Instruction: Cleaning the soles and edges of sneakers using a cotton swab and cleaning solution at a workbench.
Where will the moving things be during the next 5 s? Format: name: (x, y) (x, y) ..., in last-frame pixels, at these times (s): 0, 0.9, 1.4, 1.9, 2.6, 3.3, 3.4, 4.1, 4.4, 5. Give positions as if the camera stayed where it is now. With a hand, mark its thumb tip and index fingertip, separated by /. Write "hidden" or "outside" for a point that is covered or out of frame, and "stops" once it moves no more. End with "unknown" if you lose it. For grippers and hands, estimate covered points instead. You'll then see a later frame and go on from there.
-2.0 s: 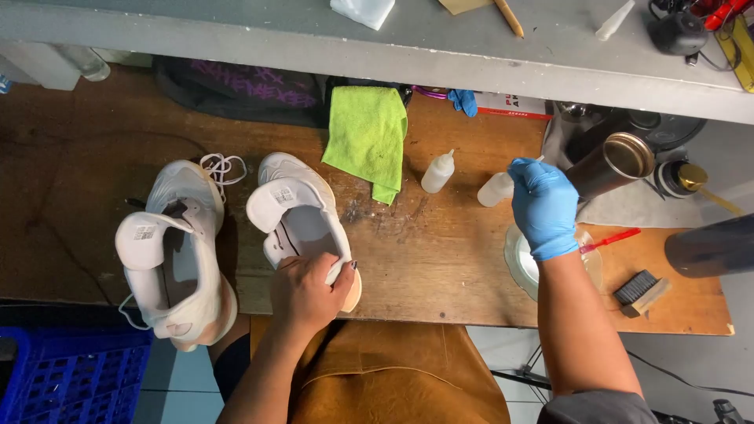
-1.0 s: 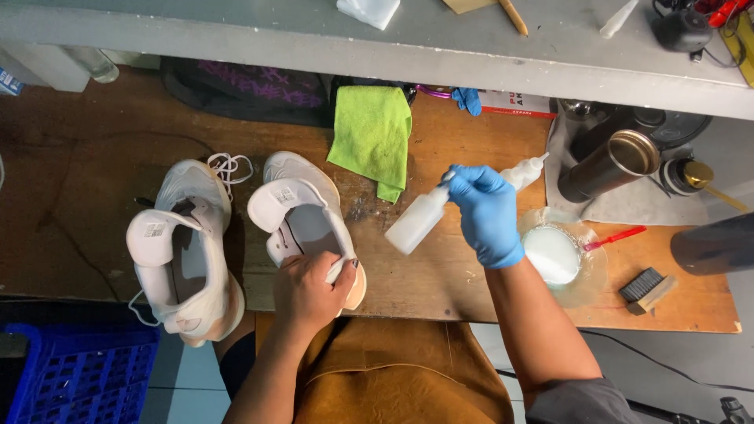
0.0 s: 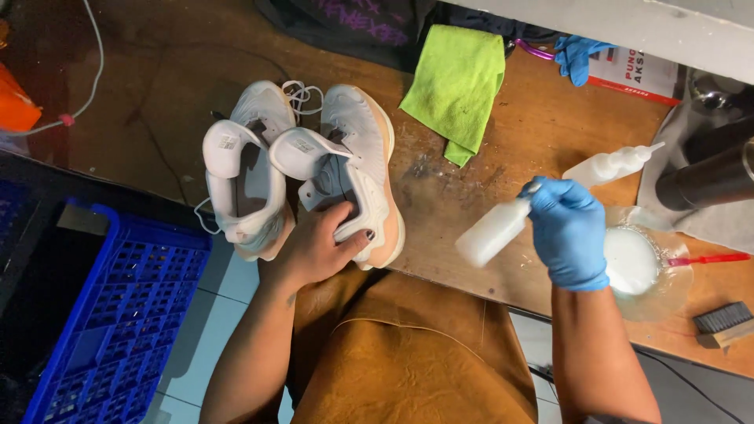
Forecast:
white and peach sneaker: (348, 177) (375, 251) (375, 255) (361, 265) (368, 262) (343, 270) (336, 284) (363, 294) (365, 288) (363, 284)
translucent squeeze bottle: (495, 232) (544, 170) stops
small white cotton swab: (534, 187) (514, 194) (503, 198) (460, 245) (479, 227) (484, 268) (499, 273) (458, 235) (459, 256) (429, 267)
left hand: (370, 234)/(355, 222) (333, 303)/(324, 306) (318, 300)/(313, 302) (292, 270)/(270, 230) (274, 268)/(282, 233) (271, 344)/(292, 238) (284, 378)/(323, 257) (410, 318)/(396, 319) (404, 303)/(380, 317) (404, 287)/(392, 288)
right hand: (528, 186)/(531, 186) (580, 156)/(565, 154) (502, 200)/(511, 194) (465, 255)/(460, 235) (487, 236)/(484, 225) (486, 271)/(485, 264) (498, 274)/(499, 267) (456, 242)/(464, 231) (472, 258)/(467, 250) (448, 264)/(431, 265)

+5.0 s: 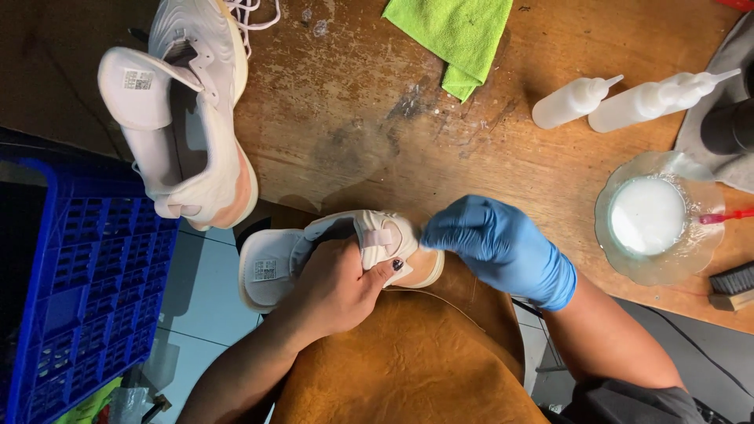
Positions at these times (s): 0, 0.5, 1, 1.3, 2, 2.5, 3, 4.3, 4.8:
white and peach sneaker: (342, 257) (338, 253) (339, 253) (341, 254) (348, 256) (363, 261) (359, 259) (349, 255) (349, 253)
small white cotton swab: (418, 243) hidden hidden hidden (440, 248) (439, 248) (428, 242) hidden hidden
left hand: (389, 261)/(377, 259) (391, 255)/(379, 253) (390, 252)/(379, 251) (393, 252)/(381, 252) (396, 259)/(387, 260) (411, 266)/(402, 271) (408, 256)/(406, 248) (399, 252)/(394, 251) (397, 252)/(390, 251)
right hand: (442, 237)/(420, 242) (433, 247)/(418, 249) (436, 249)/(413, 251) (445, 220)/(424, 223) (454, 254)/(451, 248) (443, 257)/(438, 252) (459, 244)/(433, 243) (441, 240)/(424, 233) (447, 241)/(417, 234)

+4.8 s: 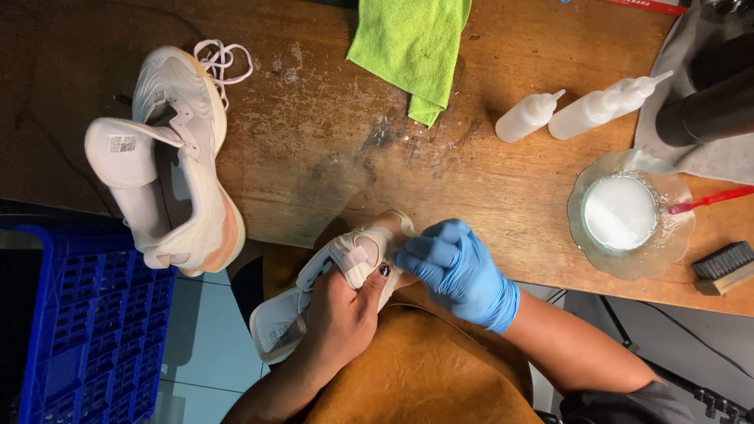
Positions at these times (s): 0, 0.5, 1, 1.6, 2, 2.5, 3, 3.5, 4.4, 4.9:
white and peach sneaker: (335, 280) (336, 281) (344, 279) (338, 277) (337, 272) (337, 279) (338, 275) (342, 270) stops
small white cotton swab: hidden hidden (415, 266) (408, 241) (406, 250) (441, 235) (392, 254) (390, 224) (394, 241) (383, 197)
left hand: (380, 274)/(375, 273) (381, 274)/(378, 256) (383, 271)/(380, 269) (382, 260)/(378, 254) (377, 255)/(372, 270) (368, 240)/(365, 232) (358, 233)/(357, 227) (359, 233)/(361, 233) (355, 222)/(360, 226) (353, 216)/(356, 215)
right hand: (427, 258)/(397, 254) (442, 241)/(410, 242) (440, 269)/(417, 265) (429, 247)/(409, 242) (429, 251)/(408, 246) (457, 231)/(443, 231) (405, 254)/(397, 259) (412, 224)/(396, 222) (411, 243)/(398, 246) (390, 192)/(385, 193)

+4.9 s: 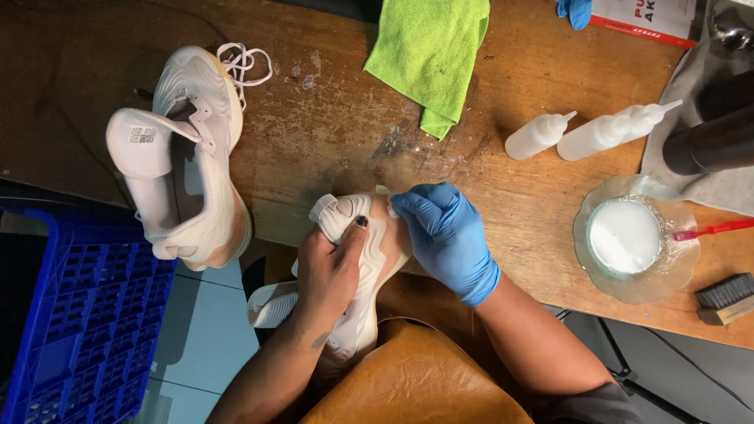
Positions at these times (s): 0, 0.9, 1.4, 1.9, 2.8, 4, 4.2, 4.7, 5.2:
small white cotton swab: (392, 206) (403, 213) (409, 232) (377, 243) (371, 243) (378, 232) (377, 233) (369, 234) (369, 216)
left hand: (362, 222)/(364, 221) (357, 221)/(359, 216) (355, 224)/(357, 221) (357, 214)/(358, 211) (351, 212)/(352, 203) (350, 218)/(353, 207) stops
right hand: (399, 202)/(394, 202) (414, 208)/(410, 215) (427, 224)/(414, 230) (395, 241)/(376, 249) (391, 244)/(376, 251) (403, 229)/(379, 239) (401, 228)/(379, 241) (393, 233)/(375, 243) (377, 207)/(372, 214)

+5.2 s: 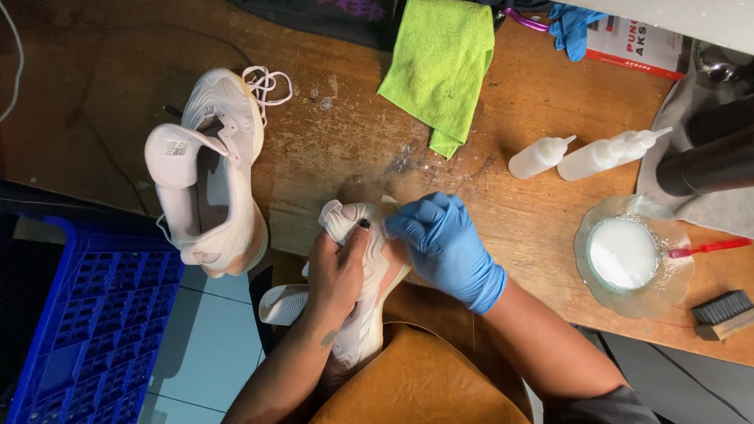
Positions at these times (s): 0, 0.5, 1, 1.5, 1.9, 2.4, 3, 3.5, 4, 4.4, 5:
white and peach sneaker: (359, 280) (361, 283) (359, 280) (360, 283) (353, 294) (366, 264) (373, 265) (382, 263) (378, 266) (375, 212) (374, 195)
small white cotton swab: (385, 227) (398, 210) (386, 267) (370, 255) (378, 268) (389, 242) (409, 307) (408, 297) (403, 260) (426, 286) (450, 301)
left hand: (366, 225)/(365, 221) (370, 227)/(369, 218) (356, 211)/(355, 210) (336, 194)/(343, 194) (366, 250)/(345, 227) (366, 200)/(351, 195) (377, 202)/(361, 188) (385, 198)/(366, 189) (382, 196)/(359, 189) (365, 143)/(350, 135) (344, 129)/(336, 123)
right hand: (393, 219)/(388, 225) (405, 201)/(401, 208) (397, 269)/(392, 271) (381, 251)/(374, 255) (394, 267)/(388, 271) (388, 233)/(386, 234) (442, 299)/(409, 298) (422, 289)/(444, 294) (416, 247)/(399, 253) (433, 280)/(426, 278) (465, 305)/(463, 305)

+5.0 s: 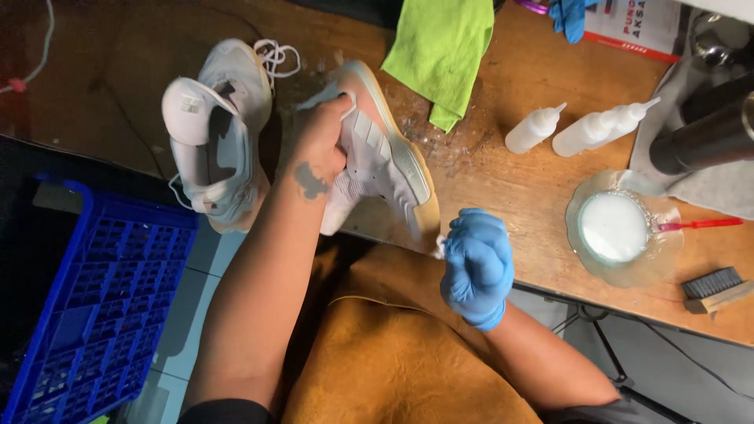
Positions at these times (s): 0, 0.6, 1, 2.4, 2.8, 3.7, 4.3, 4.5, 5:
white and peach sneaker: (375, 159) (395, 252) (361, 277) (376, 286) (378, 285) (387, 282) (378, 281) stops
small white cotton swab: (441, 246) (435, 179) (315, 156) hidden hidden hidden (412, 223) (395, 212) (405, 259)
left hand: (349, 98)/(343, 96) (350, 224)/(375, 222) (266, 234)/(260, 215) (352, 189)/(368, 159) (355, 190)/(369, 165) (368, 190)/(379, 166) (354, 188)/(367, 164) (352, 188)/(363, 165) (339, 179)/(349, 162)
right hand: (454, 249)/(453, 251) (459, 188)/(454, 184) (356, 171)/(326, 159) (426, 200)/(401, 194) (435, 225)/(408, 213) (438, 227)/(413, 208) (442, 203)/(431, 206) (413, 205)/(401, 202) (428, 267)/(403, 259)

